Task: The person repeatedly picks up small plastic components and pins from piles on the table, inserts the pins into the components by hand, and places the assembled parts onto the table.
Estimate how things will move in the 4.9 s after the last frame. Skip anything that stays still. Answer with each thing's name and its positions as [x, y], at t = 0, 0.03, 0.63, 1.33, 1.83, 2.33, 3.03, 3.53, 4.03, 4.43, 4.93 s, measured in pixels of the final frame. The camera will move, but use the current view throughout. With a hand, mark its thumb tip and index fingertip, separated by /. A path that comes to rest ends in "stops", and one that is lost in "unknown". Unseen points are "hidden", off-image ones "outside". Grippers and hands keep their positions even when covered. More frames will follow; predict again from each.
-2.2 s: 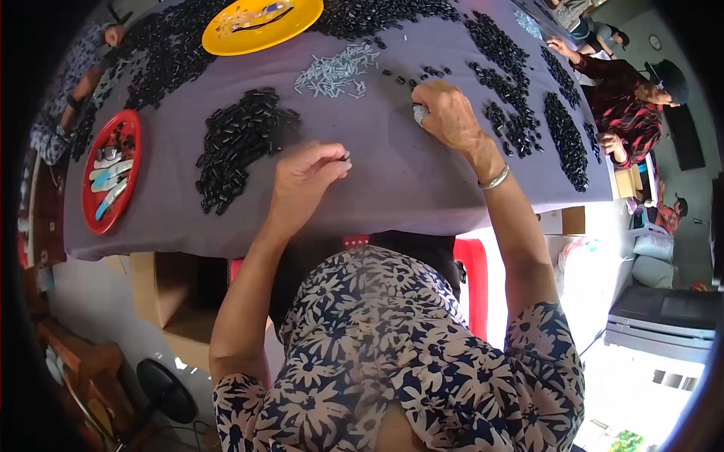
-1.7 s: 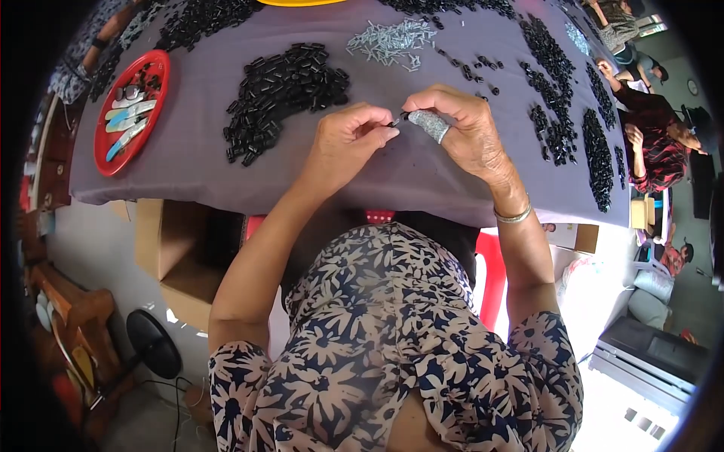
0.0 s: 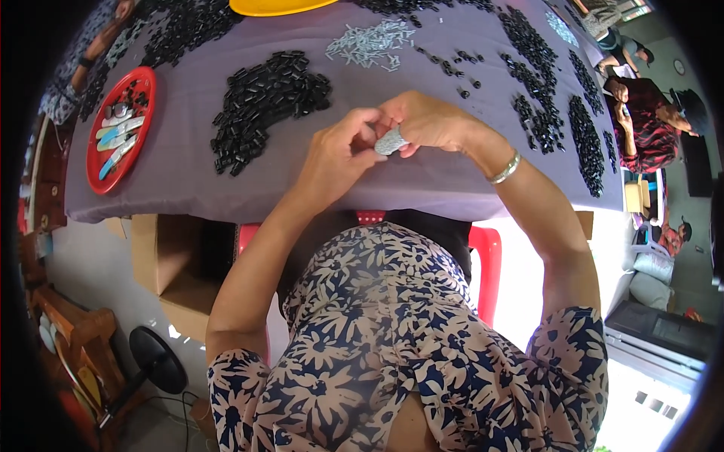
left hand: [381, 157]/[380, 118] [381, 155]/[378, 116] [373, 150]/[371, 129] [352, 121]/[351, 110] [366, 123]/[367, 108] [367, 126]/[364, 119] [372, 128]/[367, 120] [372, 126]/[368, 118] [372, 129]/[366, 123] [370, 129]/[364, 126] [365, 135]/[361, 127]
right hand: [383, 145]/[378, 141] [383, 144]/[378, 140] [404, 118]/[396, 117] [467, 60]/[461, 55] [375, 121]/[371, 111] [416, 73]/[411, 63] [408, 83]/[409, 78] [392, 114]/[380, 103] [390, 118]/[369, 115] [382, 119]/[370, 114] [490, 99]/[486, 90]

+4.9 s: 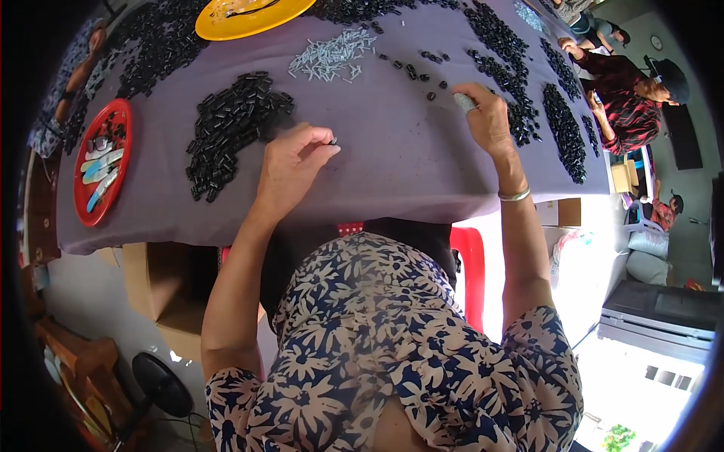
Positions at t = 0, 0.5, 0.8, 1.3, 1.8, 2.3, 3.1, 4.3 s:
black plastic cap: [431, 96] hidden hidden hidden [355, 115] [330, 142] hidden hidden
left hand: [332, 152]/[327, 144] [334, 150]/[330, 144] [337, 150]/[332, 143] [336, 150]/[332, 143] [338, 147]/[334, 138] [339, 146]/[335, 141] [337, 157]/[337, 144] [284, 142]/[284, 130]
right hand: [457, 99]/[452, 90] [427, 101]/[430, 91] [442, 98]/[433, 94] [437, 101]/[432, 96] [368, 116]/[361, 111] [347, 139]/[342, 130] [348, 150]/[343, 146] [446, 68]/[448, 58]

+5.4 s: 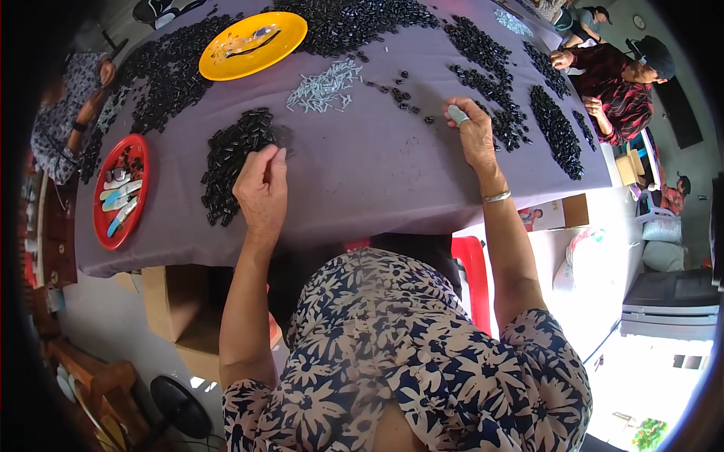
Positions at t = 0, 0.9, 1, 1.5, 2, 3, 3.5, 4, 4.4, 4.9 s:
left hand: [280, 154]/[275, 148] [291, 154]/[284, 177] [292, 154]/[283, 178] [323, 170]/[314, 158] [338, 184]/[339, 170] [327, 170]/[326, 164] stops
right hand: [451, 109]/[444, 103] [404, 77]/[397, 73] [402, 79]/[397, 76] [362, 150]/[353, 142] [348, 176]/[339, 169] [344, 109]/[343, 102] [325, 147]/[325, 145] [321, 157]/[323, 150] [326, 159]/[318, 156] [445, 116]/[436, 105]

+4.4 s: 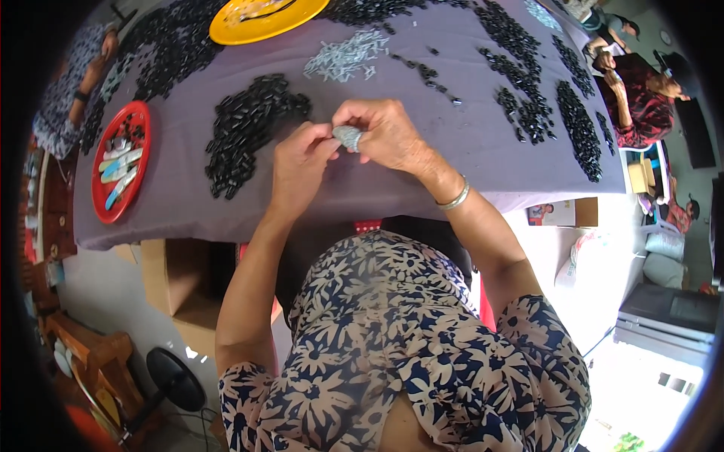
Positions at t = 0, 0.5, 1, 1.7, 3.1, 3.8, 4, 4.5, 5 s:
black plastic cap: [456, 101] [456, 101] [413, 109] [344, 127] hidden hidden hidden hidden hidden
left hand: [336, 142]/[336, 137] [340, 141]/[342, 135] [345, 136]/[347, 131] [347, 137]/[348, 132] [357, 163]/[356, 133] [357, 156]/[353, 122] [361, 157]/[352, 117] [364, 151]/[359, 123] [363, 155]/[360, 138]
right hand: [344, 133]/[336, 129] [472, 100]/[463, 88] [418, 117]/[418, 107] [365, 125]/[351, 117] [368, 144]/[361, 145] [357, 150]/[360, 146] [354, 149]/[360, 146] [355, 146]/[360, 143] [359, 152]/[365, 152]

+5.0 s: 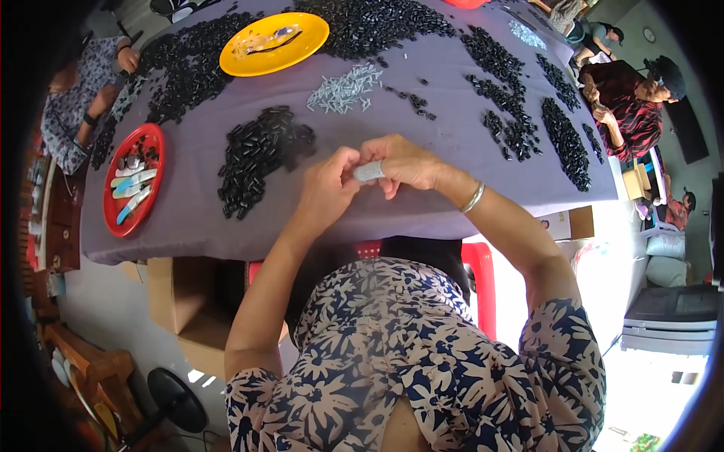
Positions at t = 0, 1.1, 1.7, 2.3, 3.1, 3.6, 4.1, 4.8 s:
left hand: [361, 176]/[358, 160] [347, 180]/[351, 144] [337, 182]/[344, 142] [352, 183]/[358, 143] [358, 183]/[355, 141] [362, 187]/[358, 141] [362, 183]/[355, 139] [357, 182]/[354, 139]
right hand: [357, 173]/[363, 173] [364, 171]/[359, 167] [358, 177]/[351, 172] [369, 175]/[359, 168] [367, 177]/[371, 181] [378, 168]/[372, 170] [390, 172]/[373, 172] [375, 176]/[375, 177]

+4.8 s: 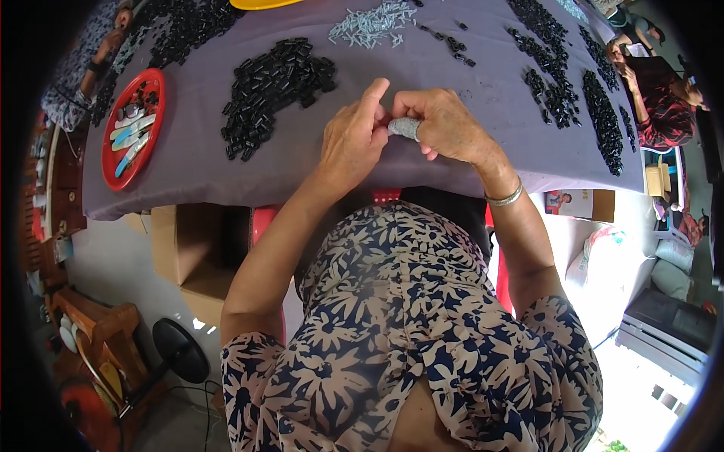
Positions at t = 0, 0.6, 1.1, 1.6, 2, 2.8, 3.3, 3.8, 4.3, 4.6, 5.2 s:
left hand: [382, 131]/[382, 83] [397, 132]/[388, 87] [397, 132]/[394, 89] [396, 129]/[394, 79] [395, 122]/[368, 72] [393, 119]/[392, 104] [394, 122]/[392, 108] [389, 129]/[387, 99] [393, 124]/[393, 83] [397, 125]/[394, 88] [322, 104]/[324, 95]
right hand: [403, 126]/[402, 127] [387, 129]/[397, 127] [391, 130]/[399, 131] [395, 118]/[398, 121] [392, 107]/[393, 110] [398, 94]/[394, 96] [402, 100]/[398, 102] [392, 125]/[399, 122] [384, 120]/[392, 122] [387, 123]/[394, 124] [411, 47]/[406, 38]

